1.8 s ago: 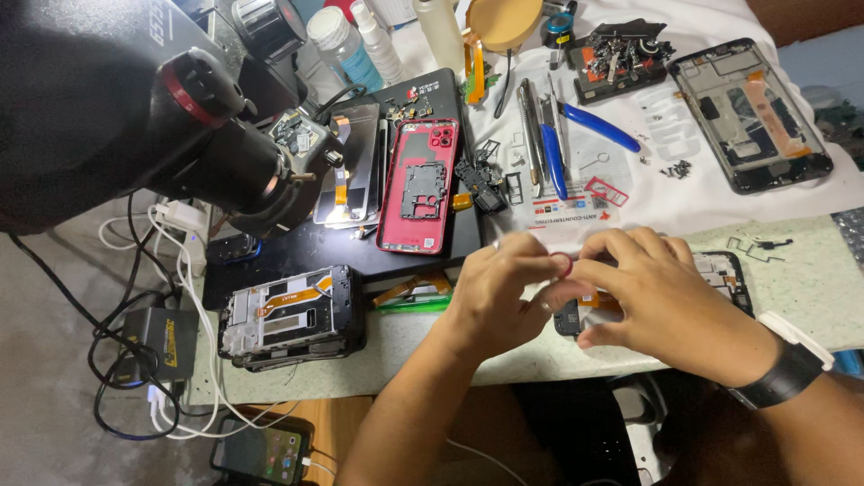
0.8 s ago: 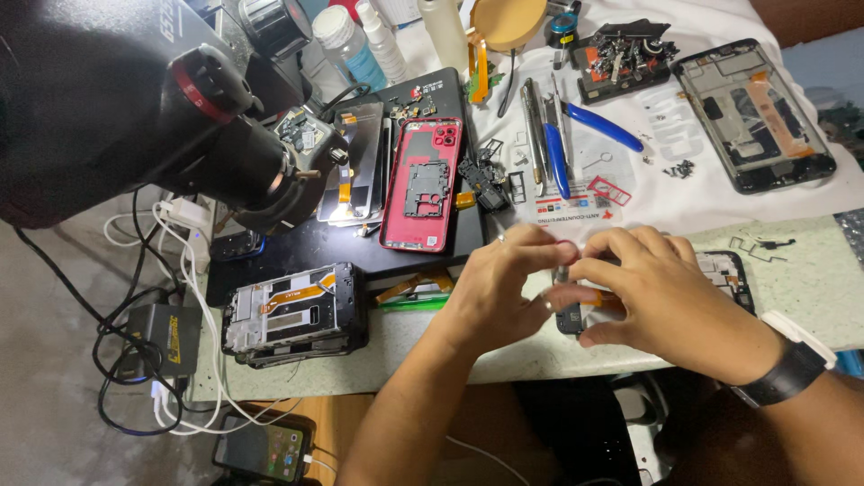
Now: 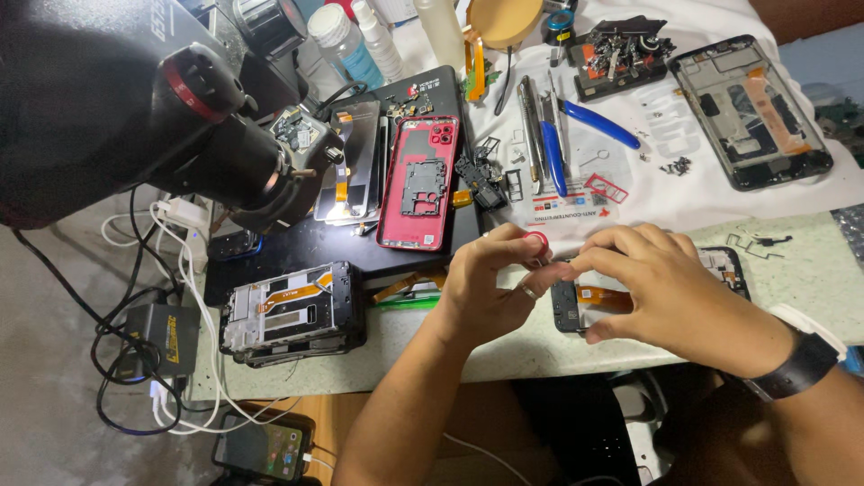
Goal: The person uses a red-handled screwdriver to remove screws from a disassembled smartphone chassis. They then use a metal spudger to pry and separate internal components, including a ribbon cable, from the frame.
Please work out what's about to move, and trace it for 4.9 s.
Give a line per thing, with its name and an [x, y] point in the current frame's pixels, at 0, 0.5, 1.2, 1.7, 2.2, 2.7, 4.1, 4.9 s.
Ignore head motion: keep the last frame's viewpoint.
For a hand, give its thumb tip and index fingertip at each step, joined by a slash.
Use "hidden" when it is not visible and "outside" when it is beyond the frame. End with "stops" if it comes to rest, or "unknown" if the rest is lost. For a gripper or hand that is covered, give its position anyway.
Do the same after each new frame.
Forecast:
red-capped precision screwdriver: [539, 252] [551, 254] [558, 254] [538, 245] [535, 243] [527, 237] [531, 238] [518, 236]
left hand: [566, 277]/[533, 246] [573, 278]/[541, 250] [572, 277]/[559, 248] [554, 269]/[528, 238] [556, 266]/[525, 240] [551, 258]/[515, 231] [549, 264]/[518, 231] [531, 251]/[498, 225]
right hand: [583, 345]/[568, 268] [585, 342]/[570, 271] [587, 339]/[572, 275] [588, 339]/[571, 281] [578, 285]/[579, 265] [570, 277]/[572, 265] [584, 332]/[569, 249] [586, 329]/[556, 259]

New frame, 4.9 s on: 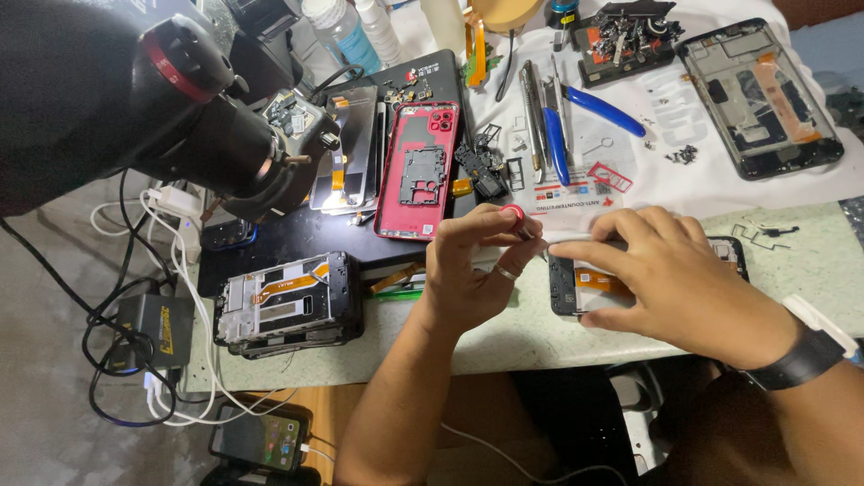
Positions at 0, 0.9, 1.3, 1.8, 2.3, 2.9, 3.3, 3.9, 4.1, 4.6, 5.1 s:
red-capped precision screwdriver: [522, 227] [524, 226] [524, 225] [537, 230] [564, 250] stops
left hand: [536, 242]/[503, 215] [538, 242]/[506, 213] [536, 245]/[508, 215] [552, 257]/[523, 224] [574, 275]/[559, 243] [578, 275]/[560, 242] [580, 274]/[569, 247] [577, 275]/[557, 240] [581, 279]/[564, 246] [577, 273]/[559, 249] [578, 276]/[555, 245]
right hand: [590, 322]/[560, 251] [587, 322]/[564, 254] [587, 323]/[563, 241] [587, 323]/[573, 246] [587, 322]/[572, 257] [585, 323]/[568, 264] [587, 320]/[570, 255] [587, 319]/[576, 256] [586, 320]/[577, 263] stops

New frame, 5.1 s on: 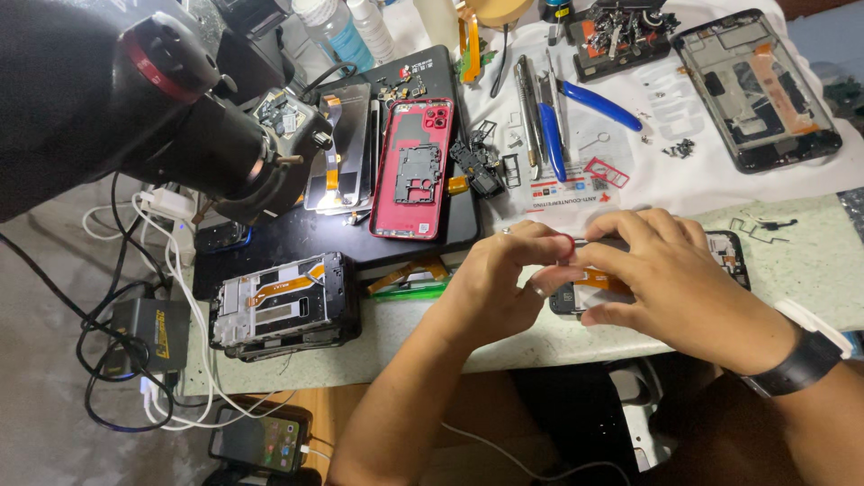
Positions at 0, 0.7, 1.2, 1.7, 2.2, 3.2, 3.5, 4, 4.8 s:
red-capped precision screwdriver: [564, 251] [561, 266] [567, 270] [571, 270] [566, 255] [556, 255] [560, 257] [567, 263] [539, 247]
left hand: [575, 278]/[552, 246] [578, 286]/[557, 257] [578, 290]/[565, 259] [577, 288]/[569, 261] [581, 278]/[563, 244] [566, 270]/[548, 246] [570, 273]/[550, 254] [577, 285]/[562, 254] [564, 268]/[536, 242]
right hand: [582, 321]/[577, 267] [585, 325]/[583, 248] [583, 326]/[578, 244] [582, 326]/[578, 242] [582, 326]/[577, 245] [584, 327]/[579, 257] [585, 329]/[578, 255] [584, 328]/[579, 256] [588, 325]/[580, 263]

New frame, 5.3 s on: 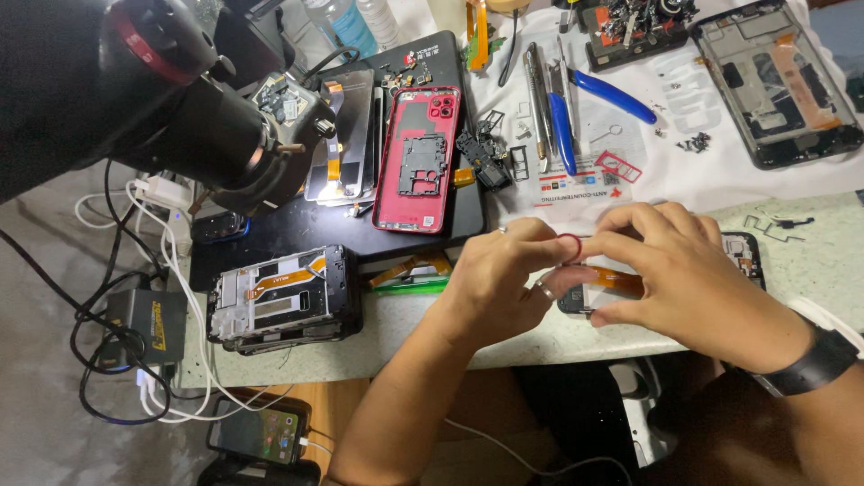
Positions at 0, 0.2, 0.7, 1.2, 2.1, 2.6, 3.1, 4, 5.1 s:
red-capped precision screwdriver: [568, 250] [571, 248] [574, 250] [564, 248] [569, 240] [556, 238] [562, 240] [555, 238] [563, 242]
left hand: [588, 277]/[571, 241] [587, 266]/[567, 240] [590, 268]/[566, 240] [582, 268]/[559, 237] [578, 275]/[567, 237] [575, 266]/[551, 231] [579, 269]/[555, 233] [575, 266]/[549, 237] [585, 271]/[559, 234]
right hand: [594, 323]/[582, 248] [593, 318]/[572, 257] [590, 320]/[571, 257] [591, 317]/[572, 265] [592, 323]/[574, 269] [587, 323]/[575, 264] stops

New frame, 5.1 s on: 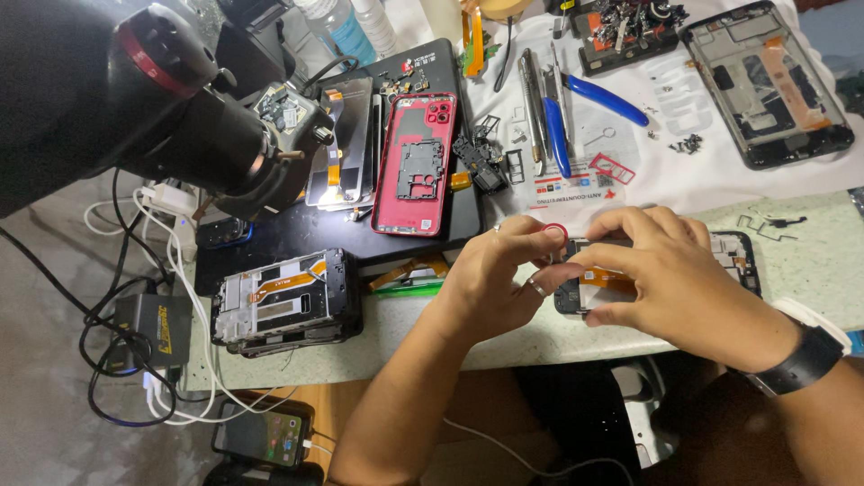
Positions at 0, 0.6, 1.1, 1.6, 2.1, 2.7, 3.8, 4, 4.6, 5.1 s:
red-capped precision screwdriver: [555, 243] [508, 320] [512, 320] [514, 322] [513, 317] [540, 256] [534, 254] [539, 254] stops
left hand: [578, 272]/[550, 236] [534, 314]/[490, 320] [534, 314]/[497, 322] [535, 317]/[500, 327] [533, 313]/[501, 320] [566, 261]/[543, 241] [564, 271]/[526, 243] [565, 271]/[529, 243] stops
right hand: [583, 324]/[570, 261] [586, 325]/[585, 248] [588, 325]/[579, 254] [587, 325]/[579, 257] [586, 324]/[580, 258] [585, 323]/[564, 268] stops

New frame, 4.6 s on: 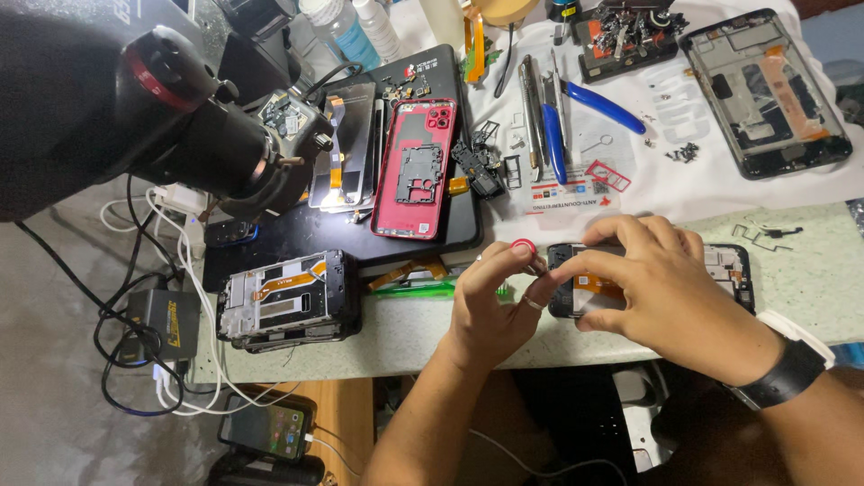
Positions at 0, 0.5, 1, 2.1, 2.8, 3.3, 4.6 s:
red-capped precision screwdriver: [529, 259] [535, 259] [537, 269] [532, 250] [564, 277] [578, 284] [570, 284]
left hand: [557, 276]/[520, 249] [559, 275]/[524, 249] [566, 280]/[531, 260] [569, 267]/[531, 240] [585, 280]/[556, 261] [587, 288]/[568, 271] [585, 300]/[567, 279]
right hand: [579, 325]/[558, 274] [580, 327]/[560, 273] [579, 329]/[575, 261] [585, 328]/[571, 276] [581, 332]/[569, 274] [578, 332]/[569, 271] [574, 320]/[572, 279]

